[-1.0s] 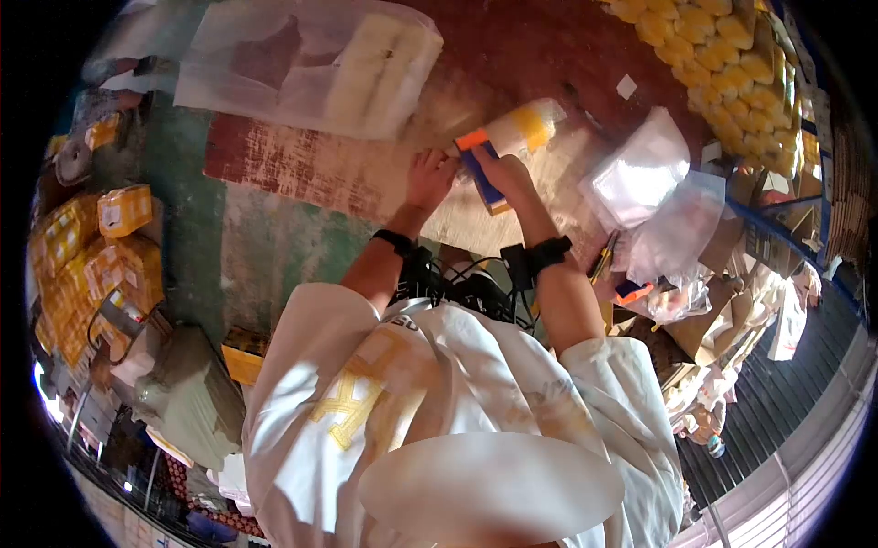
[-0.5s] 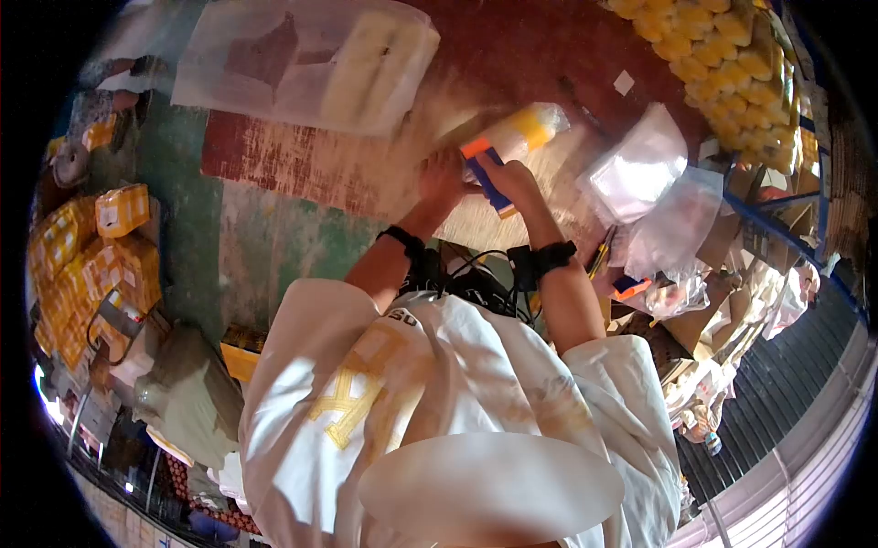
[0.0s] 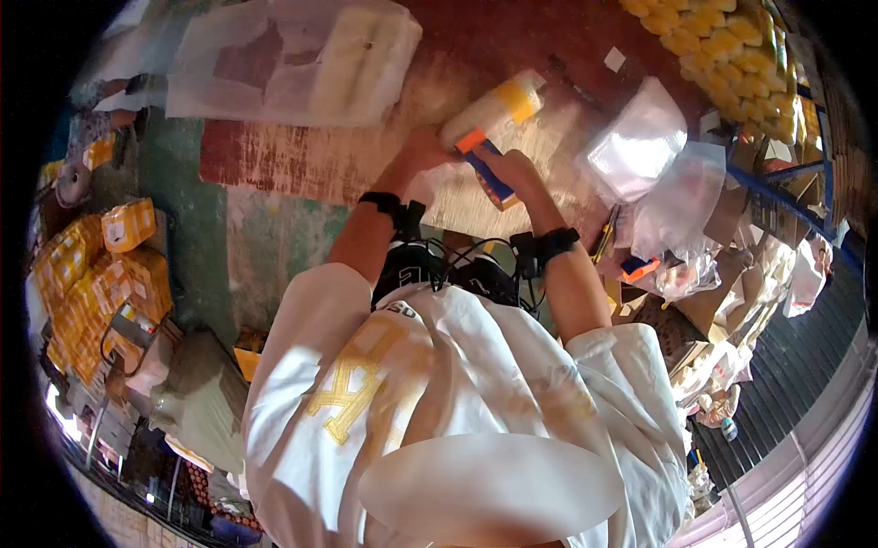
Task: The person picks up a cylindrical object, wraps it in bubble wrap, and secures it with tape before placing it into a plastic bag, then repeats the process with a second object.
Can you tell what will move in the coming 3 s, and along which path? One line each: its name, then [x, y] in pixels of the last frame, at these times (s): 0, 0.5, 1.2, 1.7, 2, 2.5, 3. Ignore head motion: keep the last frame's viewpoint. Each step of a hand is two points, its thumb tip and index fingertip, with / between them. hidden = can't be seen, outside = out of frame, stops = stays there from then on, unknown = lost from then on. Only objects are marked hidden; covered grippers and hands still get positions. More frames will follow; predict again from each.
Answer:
left hand: [466, 160]/[452, 137] [466, 159]/[455, 120] [457, 160]/[454, 154] [463, 163]/[457, 130] [468, 181]/[456, 137] [466, 171]/[457, 130] [464, 158]/[441, 123]
right hand: [478, 149]/[488, 177] [497, 169]/[500, 180] [466, 138]/[479, 168] [468, 149]/[487, 179] [471, 149]/[482, 179] stops

